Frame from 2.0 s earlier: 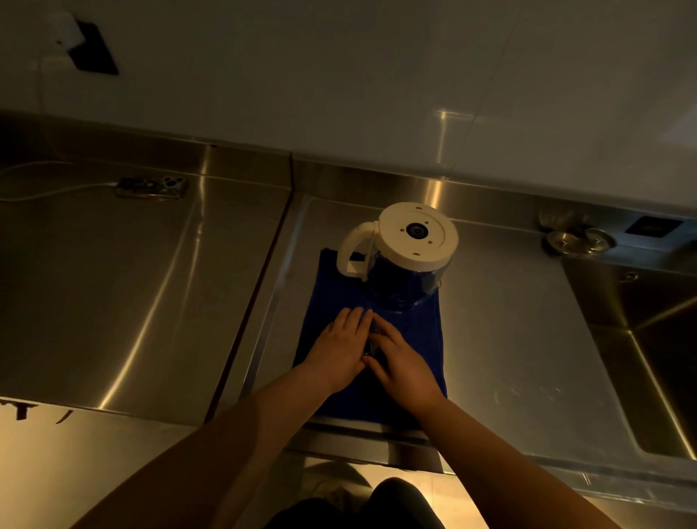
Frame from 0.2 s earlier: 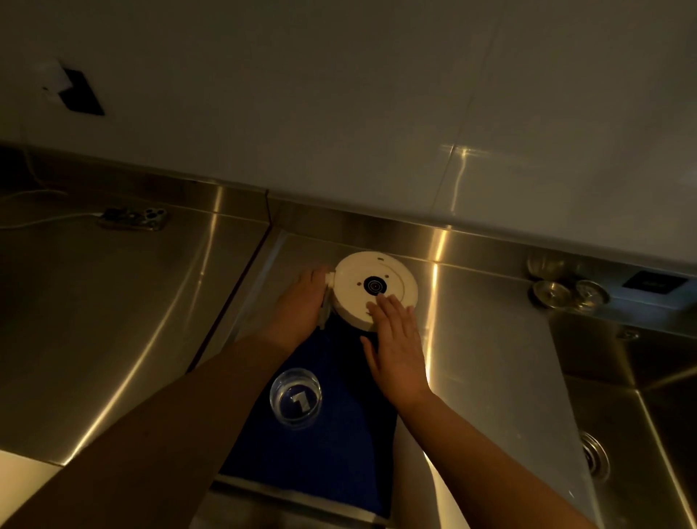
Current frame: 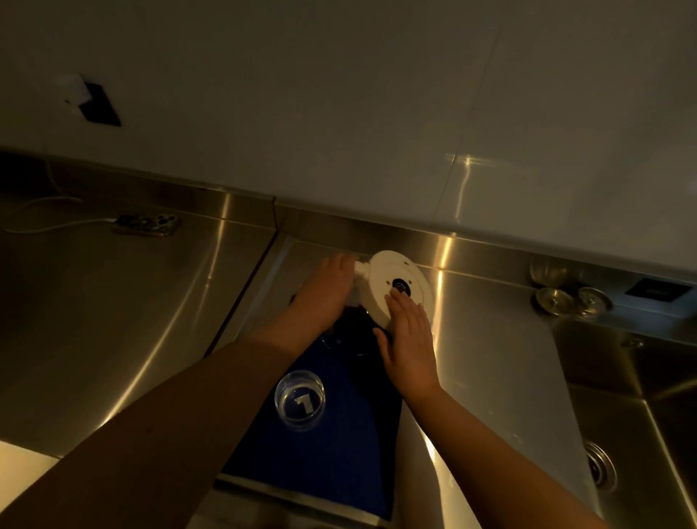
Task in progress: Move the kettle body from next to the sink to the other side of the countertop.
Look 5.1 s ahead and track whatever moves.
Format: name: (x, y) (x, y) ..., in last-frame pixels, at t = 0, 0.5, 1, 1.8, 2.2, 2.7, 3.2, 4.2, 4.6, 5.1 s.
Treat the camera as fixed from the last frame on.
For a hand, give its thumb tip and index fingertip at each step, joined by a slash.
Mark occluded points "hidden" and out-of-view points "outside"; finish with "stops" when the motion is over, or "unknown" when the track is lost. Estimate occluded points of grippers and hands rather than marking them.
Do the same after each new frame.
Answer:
glass kettle body with cream base and handle: (376, 303) (367, 307) (365, 313) (351, 317) (354, 317) (361, 321) (361, 309) (356, 315) (358, 316) (341, 314)
small clear glass infuser cup: (300, 399) (300, 399) (300, 399) (300, 399) (300, 399) (300, 399) (300, 399) (303, 399) (305, 399) (257, 393)
left hand: (349, 292)/(356, 255) (369, 292)/(392, 255) (350, 297)/(359, 260) (358, 289)/(386, 259) (366, 300)/(375, 253) (365, 309)/(358, 285) (370, 315)/(370, 309) (329, 409)/(333, 364) (313, 430)/(324, 368) (273, 418)/(269, 358)
right hand: (375, 329)/(389, 296) (387, 317)/(403, 284) (394, 300)/(398, 272) (373, 306)/(379, 277) (378, 312)/(377, 272) (375, 314)/(363, 268) (389, 325)/(386, 298) (373, 365)/(367, 341) (372, 359)/(365, 335) (361, 351)/(346, 333)

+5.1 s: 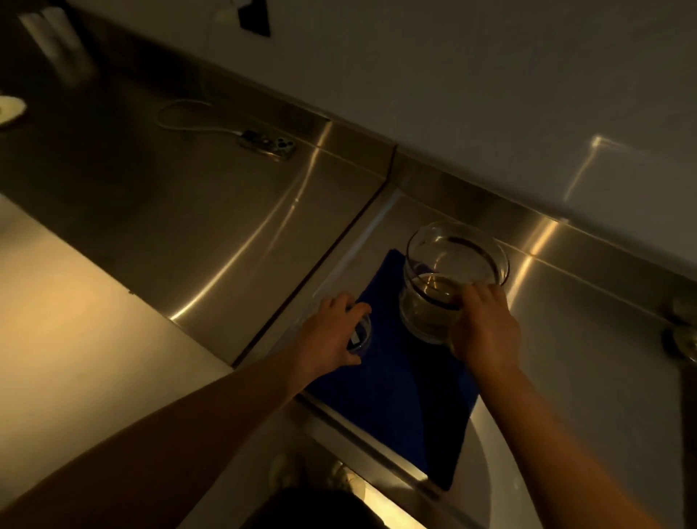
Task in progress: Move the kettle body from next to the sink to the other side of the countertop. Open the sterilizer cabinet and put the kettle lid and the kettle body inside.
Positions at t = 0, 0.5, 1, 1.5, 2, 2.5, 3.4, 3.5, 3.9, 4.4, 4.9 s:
glass kettle body with cream base and handle: (449, 284) (280, 230) (102, 188) (53, 119) (61, 98) (58, 96) (55, 103) stops
small clear glass infuser cup: (352, 333) (188, 280) (18, 220) outside outside (2, 125) stops
left hand: (361, 360)/(369, 304) (202, 298)/(201, 246) (34, 236)/(23, 189) outside outside outside/(6, 99) outside outside outside outside outside
right hand: (467, 328)/(458, 306) (279, 247)/(269, 237) (75, 190)/(64, 178) (28, 116)/(13, 105) (30, 102)/(17, 77) (22, 97)/(15, 76) outside outside outside outside outside

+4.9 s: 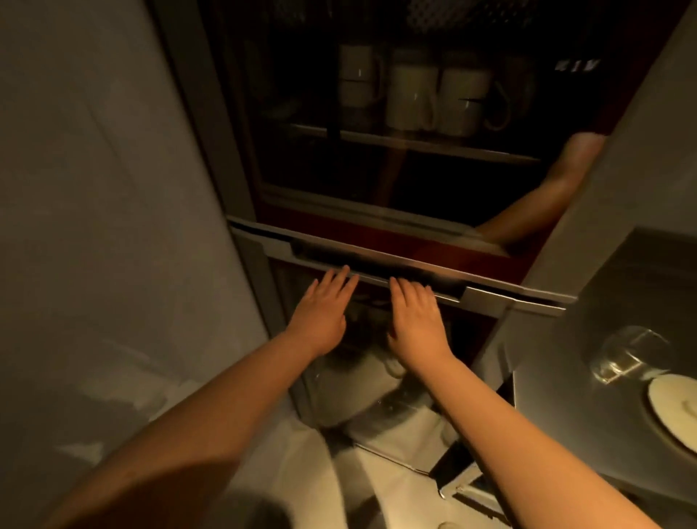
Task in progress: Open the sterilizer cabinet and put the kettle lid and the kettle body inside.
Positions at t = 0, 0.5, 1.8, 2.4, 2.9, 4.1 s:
lower glass door of the sterilizer cabinet: (381, 360) (370, 368) (351, 441) (358, 494) outside outside
left hand: (343, 312)/(354, 268) (338, 295)/(341, 258) (351, 399)/(359, 338) (378, 483)/(414, 409) outside/(505, 498) (548, 448)/(605, 419)
right hand: (388, 324)/(394, 274) (385, 318)/(393, 271) (404, 391)/(407, 352) (416, 403)/(424, 368) (475, 487)/(486, 422) (545, 467)/(584, 418)

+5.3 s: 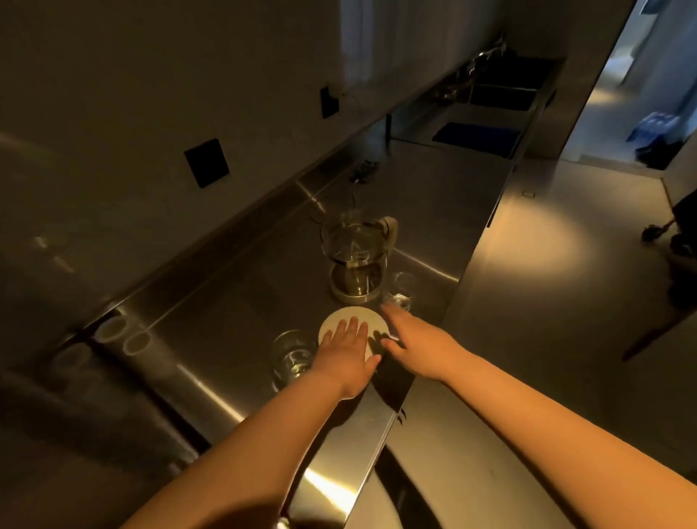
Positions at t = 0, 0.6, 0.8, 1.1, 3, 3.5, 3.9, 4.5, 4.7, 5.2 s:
glass kettle body with cream base and handle: (356, 257) (356, 257) (354, 258) (354, 257) outside hidden hidden outside outside outside
left hand: (376, 350)/(364, 317) (359, 346)/(360, 319) (360, 335)/(363, 321) (357, 333)/(362, 321) unknown
right hand: (379, 339)/(377, 298) (358, 265)/(357, 243) (359, 264)/(354, 253) (362, 267)/(353, 258) unknown

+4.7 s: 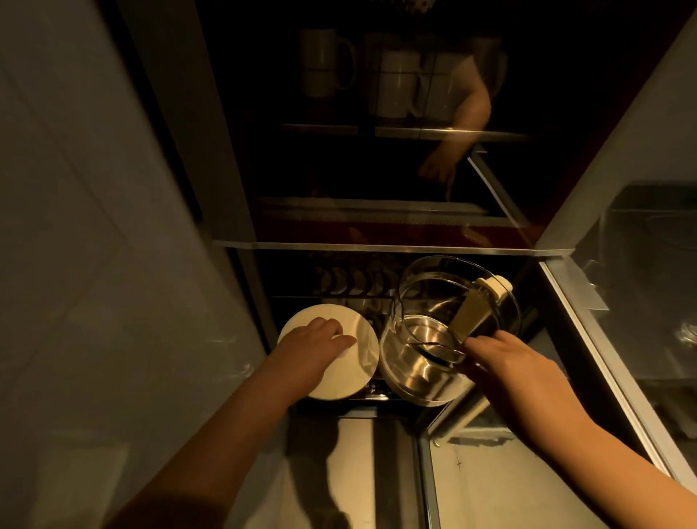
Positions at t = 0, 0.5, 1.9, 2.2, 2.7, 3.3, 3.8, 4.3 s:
glass kettle body with cream base and handle: (442, 330) (428, 324) (423, 320) (424, 319) (426, 321) (424, 335) stops
round cream kettle lid: (328, 351) (331, 324) (345, 289) (347, 284) (343, 272) stops
left hand: (322, 357)/(355, 327) (330, 340)/(354, 313) (357, 295)/(348, 287) (359, 291)/(349, 285) (346, 321)/(354, 296) (355, 340)/(350, 299) (354, 336)/(350, 299) (357, 318)/(350, 288)
right hand: (457, 368)/(441, 348) (441, 381)/(433, 363) (434, 372)/(427, 353) (433, 369)/(423, 346) (435, 373)/(424, 347) (433, 389)/(427, 367) (430, 380)/(424, 366) (425, 378)/(417, 363)

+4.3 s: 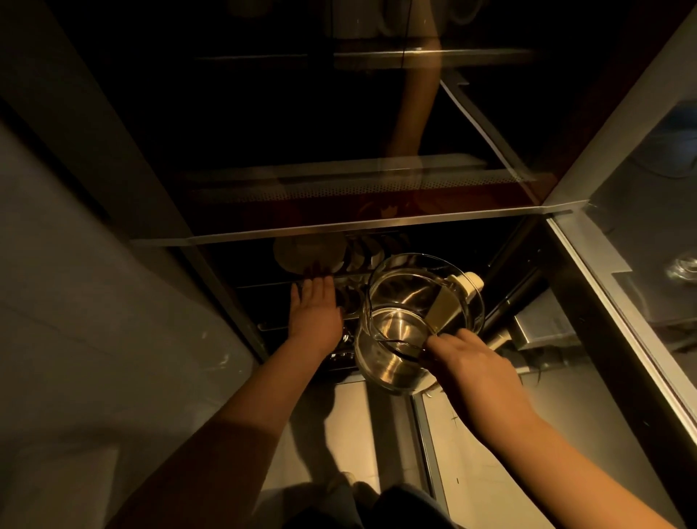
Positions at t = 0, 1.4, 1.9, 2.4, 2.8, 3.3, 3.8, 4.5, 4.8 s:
glass kettle body with cream base and handle: (413, 324) (419, 440) (415, 444) (437, 486) (423, 480) (424, 430) (421, 402) (412, 385) (408, 387)
left hand: (338, 303)/(326, 268) (374, 345)/(342, 374) (378, 345)/(351, 373) (414, 380)/(354, 417) (459, 477)/(374, 436) (440, 472)/(337, 428) (503, 416)/(435, 391) (484, 362)/(415, 350) (479, 364)/(408, 348)
right hand: (425, 372)/(414, 357) (454, 433)/(449, 323) (464, 508)/(454, 372) (466, 365)/(484, 286) (460, 381)/(444, 369) (481, 342)/(452, 350) (491, 339)/(461, 335) (515, 411)/(490, 409) (522, 372)/(493, 376)

